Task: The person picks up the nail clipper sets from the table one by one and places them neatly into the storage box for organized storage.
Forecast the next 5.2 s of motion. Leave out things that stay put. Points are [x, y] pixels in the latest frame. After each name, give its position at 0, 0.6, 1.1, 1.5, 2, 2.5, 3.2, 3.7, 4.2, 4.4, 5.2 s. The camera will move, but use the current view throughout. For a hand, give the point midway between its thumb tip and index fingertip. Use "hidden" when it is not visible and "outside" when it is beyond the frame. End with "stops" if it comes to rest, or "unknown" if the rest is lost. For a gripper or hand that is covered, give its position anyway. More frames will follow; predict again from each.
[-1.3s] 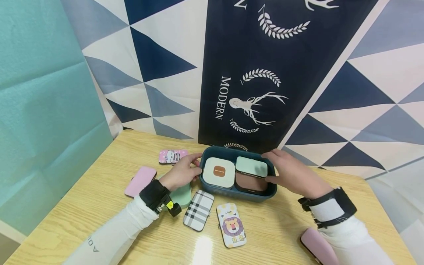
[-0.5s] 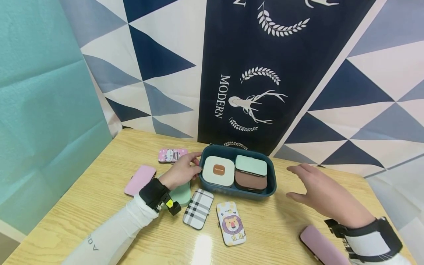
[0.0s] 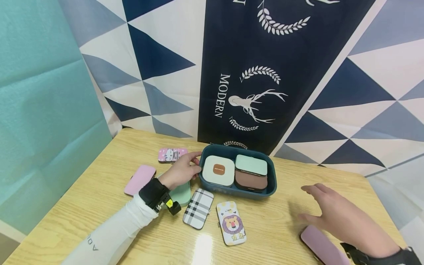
plain pink nail clipper case: [320, 246] [320, 246] [320, 246] [316, 241] [316, 241] [316, 241] [311, 225] [300, 206] [288, 191] [284, 188] [265, 173]
right hand: [308, 204] [309, 226] [316, 243] [318, 243] [312, 241] [310, 242] [310, 223] [300, 205] [287, 190] [284, 186] [267, 172]

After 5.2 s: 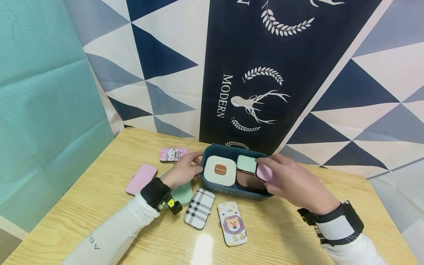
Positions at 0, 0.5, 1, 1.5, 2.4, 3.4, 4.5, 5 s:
plain pink nail clipper case: [268, 174] [260, 173] [253, 173] [249, 176] [247, 179] [246, 182] [251, 182] [254, 184]
right hand: [269, 173] [260, 172] [254, 174] [250, 177] [249, 181] [249, 183] [256, 179] [264, 175]

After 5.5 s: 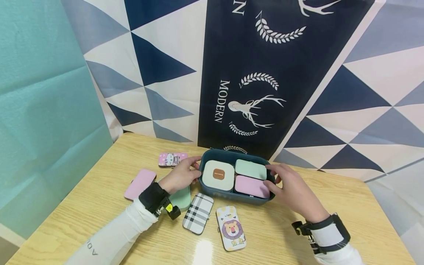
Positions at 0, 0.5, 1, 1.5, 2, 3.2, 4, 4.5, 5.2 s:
square mint green case: [180, 197] [180, 197] [180, 197] [180, 197] [180, 197] [180, 197] [177, 194] [177, 194] [177, 189]
left hand: [208, 165] [208, 165] [208, 165] [208, 165] [207, 164] [192, 185] [184, 196] [183, 195] [183, 191]
right hand: [273, 176] [282, 176] [280, 180] stops

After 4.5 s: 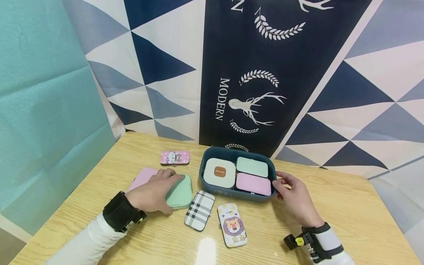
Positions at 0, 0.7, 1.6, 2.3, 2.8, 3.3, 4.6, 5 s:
square mint green case: [178, 191] [178, 187] [180, 179] [192, 169] [206, 164] [213, 161] [223, 164] [223, 167]
left hand: [185, 193] [184, 189] [186, 180] [198, 171] [211, 167] [218, 164] [229, 167] [230, 170]

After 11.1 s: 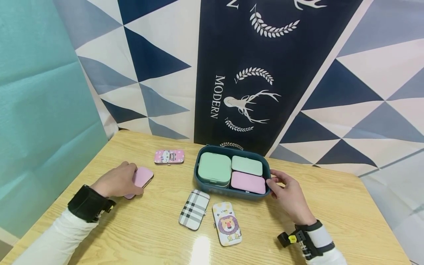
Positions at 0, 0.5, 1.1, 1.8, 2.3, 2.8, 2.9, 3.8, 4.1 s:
plain pink nail clipper case: [140, 180] [142, 175] [149, 165] [171, 148] [181, 145] [200, 144] [206, 144] [241, 151] [246, 153]
left hand: [146, 183] [147, 182] [153, 168] [172, 153] [184, 150] [201, 149] [206, 149] [238, 155] [244, 157]

